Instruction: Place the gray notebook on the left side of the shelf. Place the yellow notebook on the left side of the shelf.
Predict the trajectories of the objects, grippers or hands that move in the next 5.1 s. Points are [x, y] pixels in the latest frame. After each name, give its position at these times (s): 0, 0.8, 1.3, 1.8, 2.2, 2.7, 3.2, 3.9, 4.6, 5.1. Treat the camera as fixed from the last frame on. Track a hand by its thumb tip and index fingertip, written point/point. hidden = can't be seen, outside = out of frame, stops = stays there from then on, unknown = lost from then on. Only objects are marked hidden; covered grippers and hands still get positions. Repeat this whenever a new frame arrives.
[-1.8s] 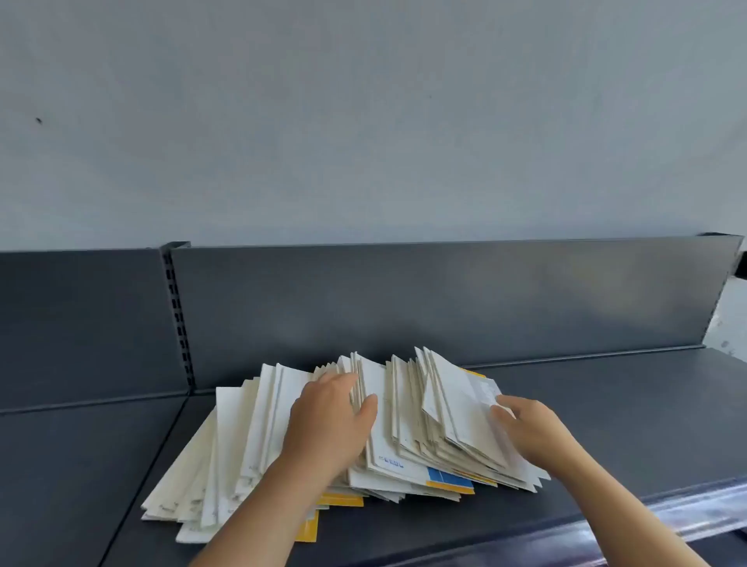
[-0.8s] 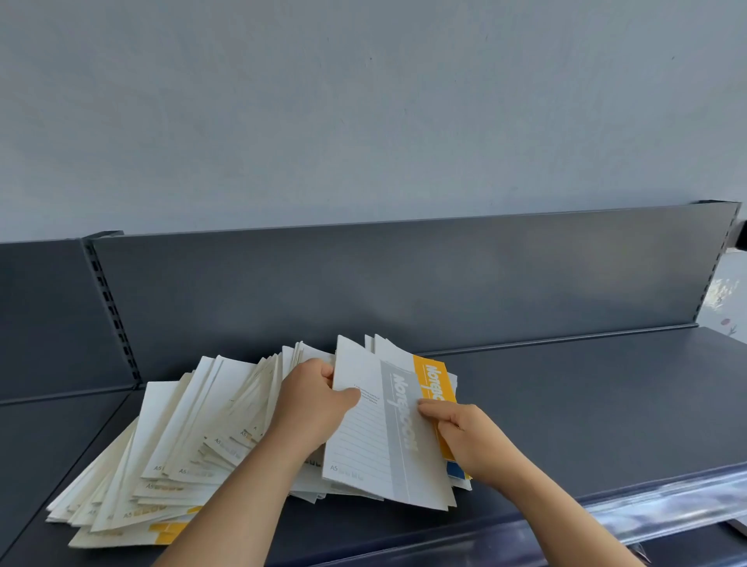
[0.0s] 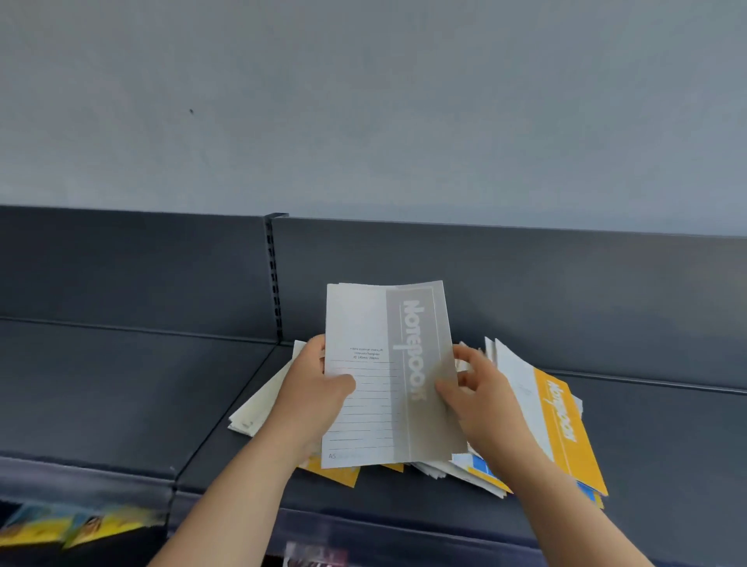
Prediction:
gray notebooks: [391, 374] [99, 392] outside outside outside outside outside outside outside hidden
left hand: [347, 383]/[358, 347] outside outside outside outside outside outside outside outside outside/[38, 374]
right hand: [441, 368]/[439, 344] [58, 397]/[69, 371] outside outside outside outside outside outside outside [18, 459]/[84, 427]

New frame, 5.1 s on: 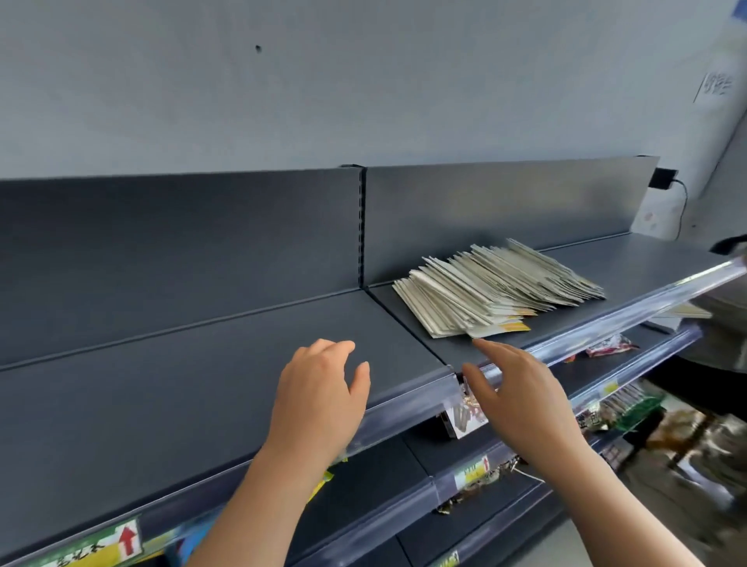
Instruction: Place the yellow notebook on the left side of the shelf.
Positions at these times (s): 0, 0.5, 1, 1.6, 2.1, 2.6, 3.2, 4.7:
yellow notebooks: hidden [563, 261] [563, 261] [565, 257] [561, 263] [563, 263] [555, 247] [127, 428]
left hand: [363, 354]/[353, 331] [466, 280]/[453, 270] [522, 264]/[509, 262] [549, 256]/[550, 263] [548, 259]/[546, 262] [546, 256]/[542, 258] [534, 250]/[530, 238] outside/[47, 482]
right hand: [465, 359]/[473, 328] [538, 293]/[542, 277] [583, 265]/[577, 270] [579, 271]/[563, 271] [573, 270]/[562, 266] [578, 265]/[564, 263] [563, 248]/[552, 241] [176, 396]/[181, 371]

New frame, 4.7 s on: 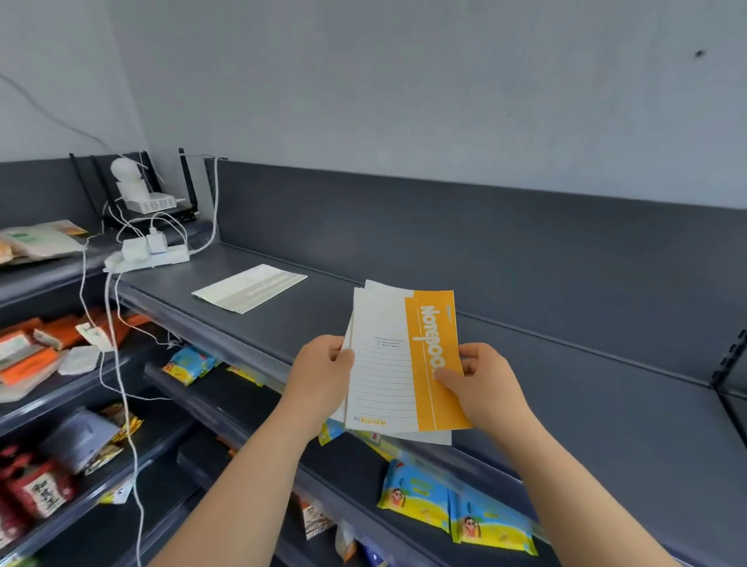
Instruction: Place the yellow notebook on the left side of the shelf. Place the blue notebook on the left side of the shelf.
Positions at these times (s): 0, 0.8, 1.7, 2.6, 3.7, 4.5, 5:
yellow notebooks: [403, 361] [327, 308] [326, 311] [313, 307] stops
left hand: [342, 353]/[360, 362] [273, 303]/[287, 298] [265, 288]/[258, 272] [270, 287]/[274, 280] [288, 280]/[301, 270] [520, 380]/[528, 360] outside
right hand: [438, 362]/[450, 347] [358, 310]/[363, 306] [348, 316]/[352, 319] [334, 308]/[340, 310] [333, 302]/[357, 292] [619, 449]/[671, 426] outside

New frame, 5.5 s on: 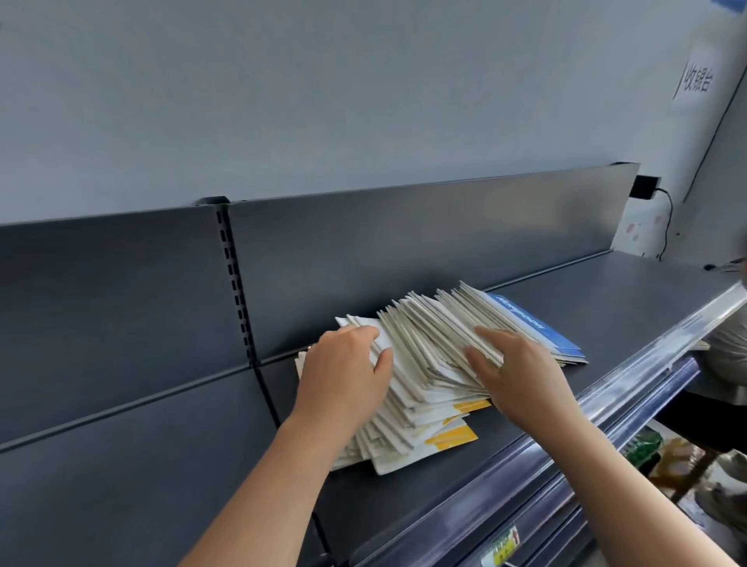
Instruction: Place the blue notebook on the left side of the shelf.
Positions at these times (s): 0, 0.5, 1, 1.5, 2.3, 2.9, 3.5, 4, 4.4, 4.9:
blue notebooks: [525, 324] [519, 313] [510, 313] [500, 320] [440, 321] [167, 467] outside outside outside outside
left hand: [386, 344]/[374, 342] [477, 314]/[466, 314] [493, 308]/[488, 324] [492, 313]/[484, 309] [429, 337]/[430, 312] outside/[87, 510] outside outside outside outside
right hand: [465, 345]/[474, 323] [541, 319]/[534, 326] [544, 319]/[521, 319] [540, 321]/[525, 326] [482, 316]/[475, 293] [239, 457]/[225, 395] outside outside outside outside

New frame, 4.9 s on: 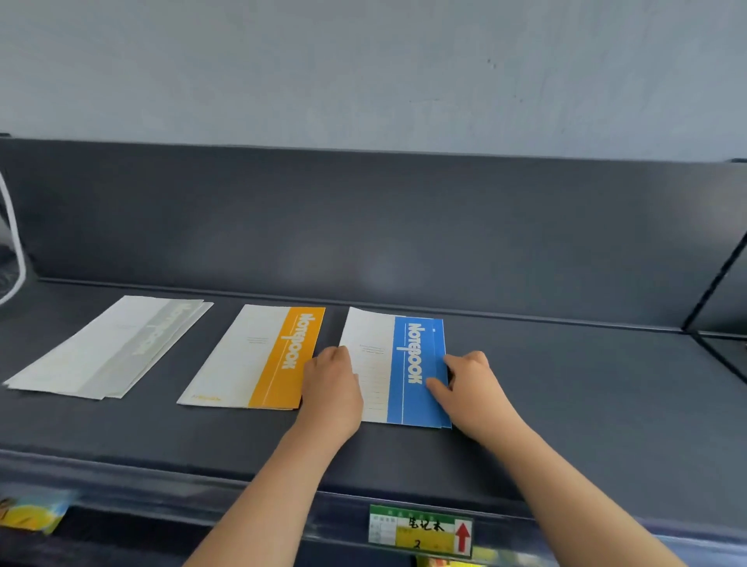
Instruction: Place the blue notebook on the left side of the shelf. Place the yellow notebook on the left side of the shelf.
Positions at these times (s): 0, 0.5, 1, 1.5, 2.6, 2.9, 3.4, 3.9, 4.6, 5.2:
blue notebooks: [394, 368] [384, 356] stops
yellow notebooks: outside outside outside outside outside outside outside outside outside [566, 395]
left hand: [354, 367]/[350, 352] [419, 354]/[411, 328] outside/[732, 390] outside outside outside outside outside outside [559, 414]/[557, 396]
right hand: [428, 377]/[443, 387] [518, 374]/[520, 352] outside outside outside outside outside outside outside [647, 411]/[632, 382]

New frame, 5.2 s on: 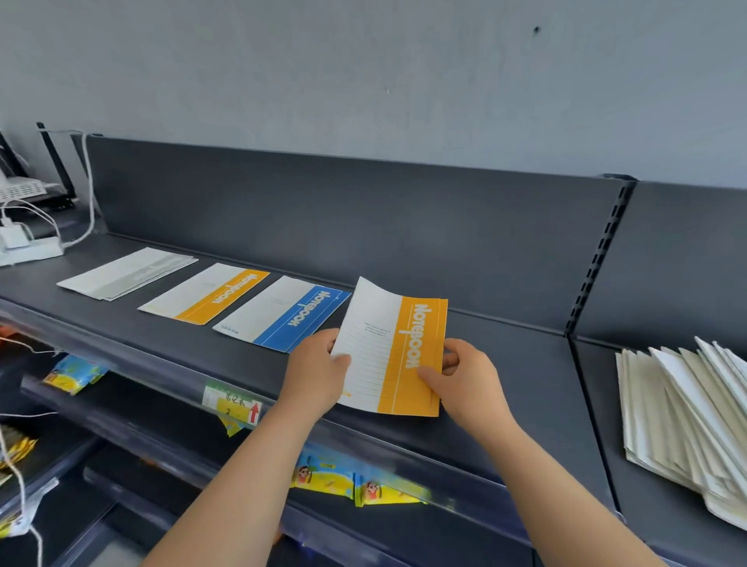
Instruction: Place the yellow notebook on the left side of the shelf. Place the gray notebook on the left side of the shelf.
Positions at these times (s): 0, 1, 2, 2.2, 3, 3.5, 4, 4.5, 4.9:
yellow notebooks: [390, 351] [395, 329] stops
left hand: [346, 347]/[356, 338] [367, 315]/[365, 299] outside outside outside outside outside outside outside
right hand: [421, 361]/[429, 343] [430, 342]/[448, 324] outside outside outside outside outside outside outside

